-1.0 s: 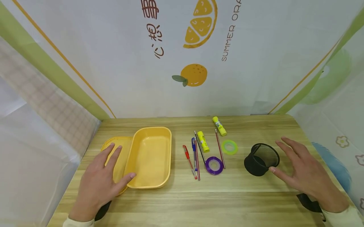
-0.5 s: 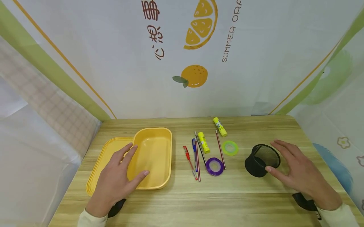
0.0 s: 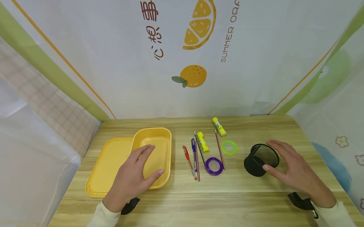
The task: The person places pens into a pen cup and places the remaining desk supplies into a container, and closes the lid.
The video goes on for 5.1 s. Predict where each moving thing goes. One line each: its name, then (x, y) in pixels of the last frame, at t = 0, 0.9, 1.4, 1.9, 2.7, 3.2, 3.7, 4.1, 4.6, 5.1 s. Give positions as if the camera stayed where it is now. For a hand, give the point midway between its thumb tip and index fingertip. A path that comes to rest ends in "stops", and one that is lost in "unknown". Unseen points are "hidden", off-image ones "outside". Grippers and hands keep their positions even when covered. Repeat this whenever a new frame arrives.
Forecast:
red pen: (189, 163) (189, 163) (189, 163) (189, 163) (190, 162) (190, 162) (191, 162) (192, 160) (197, 162) (203, 160)
left hand: (156, 159) (183, 163) (188, 160) (189, 160) (187, 156) (187, 153) (187, 153) (188, 151) (193, 151) (200, 151)

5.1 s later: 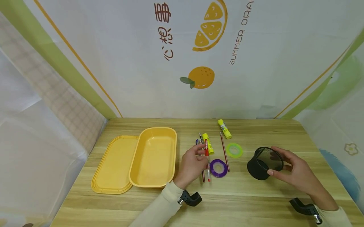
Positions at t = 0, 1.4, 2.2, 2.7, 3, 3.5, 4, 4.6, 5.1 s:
red pen: (208, 161) (237, 151) (253, 146) (257, 151) (257, 154) (262, 161) stops
left hand: (205, 152) (235, 143) (249, 139) (256, 144) (256, 147) (255, 147) (252, 146) (238, 140) (221, 137)

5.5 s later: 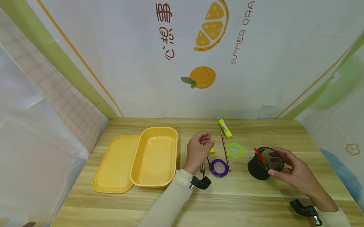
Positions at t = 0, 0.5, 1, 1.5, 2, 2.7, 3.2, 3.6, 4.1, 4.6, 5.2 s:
blue pen: (200, 156) (200, 156) (200, 156) (201, 156) (201, 156) (201, 156) (200, 155) (201, 153) (204, 152) (210, 150) (213, 150)
left hand: (211, 137) (202, 140) (199, 144) (196, 148) (197, 148) (197, 147) (197, 146) (199, 146) (201, 145) (207, 145) (210, 143)

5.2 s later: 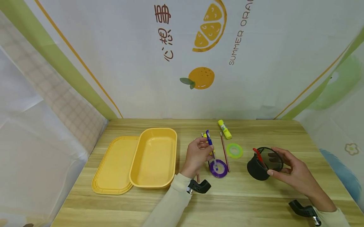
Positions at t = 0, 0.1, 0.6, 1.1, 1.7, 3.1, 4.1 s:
blue pen: (212, 150) (213, 150) (218, 148) (225, 146) (240, 145) (260, 159) (262, 159)
left hand: (209, 143) (210, 143) (215, 141) (223, 140) (237, 140) (258, 154) (257, 155)

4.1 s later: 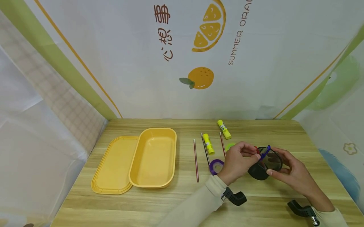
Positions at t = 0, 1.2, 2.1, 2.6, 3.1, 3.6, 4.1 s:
left hand: (256, 155) (242, 149) (220, 144) (207, 144) (200, 148) (197, 150) (198, 153)

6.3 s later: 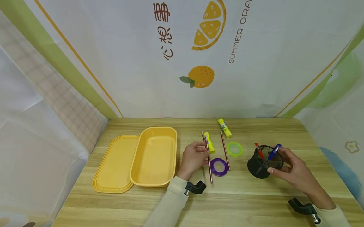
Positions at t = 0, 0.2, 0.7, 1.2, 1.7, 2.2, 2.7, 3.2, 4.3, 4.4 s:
red striped pencil: (209, 159) (210, 158) (215, 154) (223, 147) (231, 142) (239, 137) (247, 139) (253, 146) (258, 156) (258, 156)
left hand: (206, 148) (207, 148) (212, 143) (219, 136) (228, 132) (234, 129) (243, 132) (249, 140) (250, 143) (249, 143)

